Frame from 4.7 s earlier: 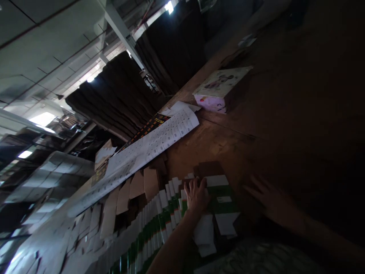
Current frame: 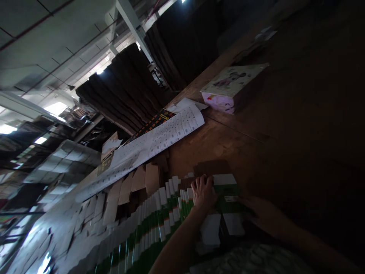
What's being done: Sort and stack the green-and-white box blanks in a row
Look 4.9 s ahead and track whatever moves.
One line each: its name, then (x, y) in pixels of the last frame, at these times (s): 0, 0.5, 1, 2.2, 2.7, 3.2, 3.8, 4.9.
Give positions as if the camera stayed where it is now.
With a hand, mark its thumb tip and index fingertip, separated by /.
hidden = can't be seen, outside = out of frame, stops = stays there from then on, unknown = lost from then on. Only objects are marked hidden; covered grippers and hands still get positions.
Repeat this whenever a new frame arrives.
green-and-white box blank: (228, 202) (214, 201) (210, 212) (210, 223) hidden hidden hidden hidden
green-and-white box blank: hidden hidden hidden (229, 201) (217, 204) (212, 213) (213, 224) hidden
green-and-white box blank: hidden hidden hidden hidden hidden (242, 191) (232, 200) (215, 211)
left hand: (220, 191)/(213, 178) (206, 176)/(203, 168) (205, 185)/(207, 186) (219, 190)/(213, 176) (207, 173)/(203, 166) (209, 184)/(212, 187) (215, 186)/(213, 183) (209, 183)/(211, 185)

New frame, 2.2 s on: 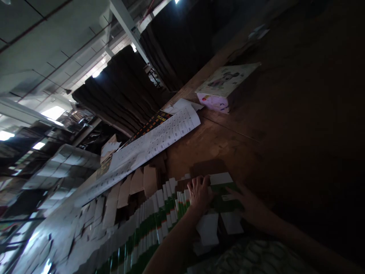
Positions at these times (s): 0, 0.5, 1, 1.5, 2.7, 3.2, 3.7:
green-and-white box blank: (226, 201) (213, 205) (209, 213) (210, 224) hidden hidden hidden
green-and-white box blank: hidden hidden (237, 190) (228, 200) (211, 211) (211, 222) (211, 220)
green-and-white box blank: hidden hidden hidden hidden (239, 192) (228, 201) (235, 192)
left hand: (215, 190)/(209, 176) (203, 174)/(199, 167) (206, 184)/(209, 187) (211, 186)/(209, 183) (205, 184)/(208, 185) (215, 186)/(210, 177) (211, 176)/(206, 166)
right hand: (238, 204)/(226, 188) (222, 206)/(224, 217) (250, 185)/(238, 182) (230, 209)/(223, 193) (242, 184)/(231, 176) (226, 202)/(221, 188) (243, 193)/(236, 190)

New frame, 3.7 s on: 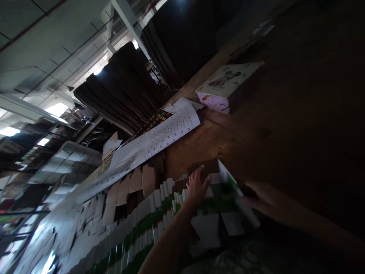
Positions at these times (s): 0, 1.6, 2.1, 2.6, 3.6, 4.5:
green-and-white box blank: hidden (214, 200) (209, 213) (211, 219) hidden hidden
green-and-white box blank: hidden hidden (232, 197) (232, 197) (214, 207) (218, 215)
left hand: (209, 179)/(204, 168) (208, 174)/(206, 170) (207, 181)/(208, 183) (222, 187)/(216, 173) (210, 180)/(211, 182) (216, 171)/(212, 162)
right hand: (239, 198)/(233, 194) (230, 199)/(238, 213) (235, 198)/(229, 187) (264, 194)/(250, 181) unknown

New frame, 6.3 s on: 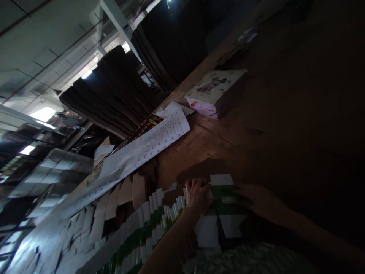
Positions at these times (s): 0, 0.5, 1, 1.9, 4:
green-and-white box blank: (227, 203) (208, 199) (208, 209) (207, 221) hidden
left hand: (216, 197)/(212, 185) (201, 177)/(199, 169) (202, 182)/(204, 184) (211, 180)/(206, 166) (208, 178)/(208, 179)
right hand: (240, 196)/(230, 189) (216, 200)/(219, 205) (245, 184)/(236, 178) (245, 190)/(235, 180) unknown

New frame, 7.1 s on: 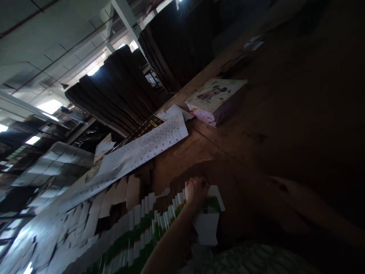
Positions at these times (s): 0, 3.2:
right hand: (264, 183)/(258, 178) (273, 180)/(266, 173)

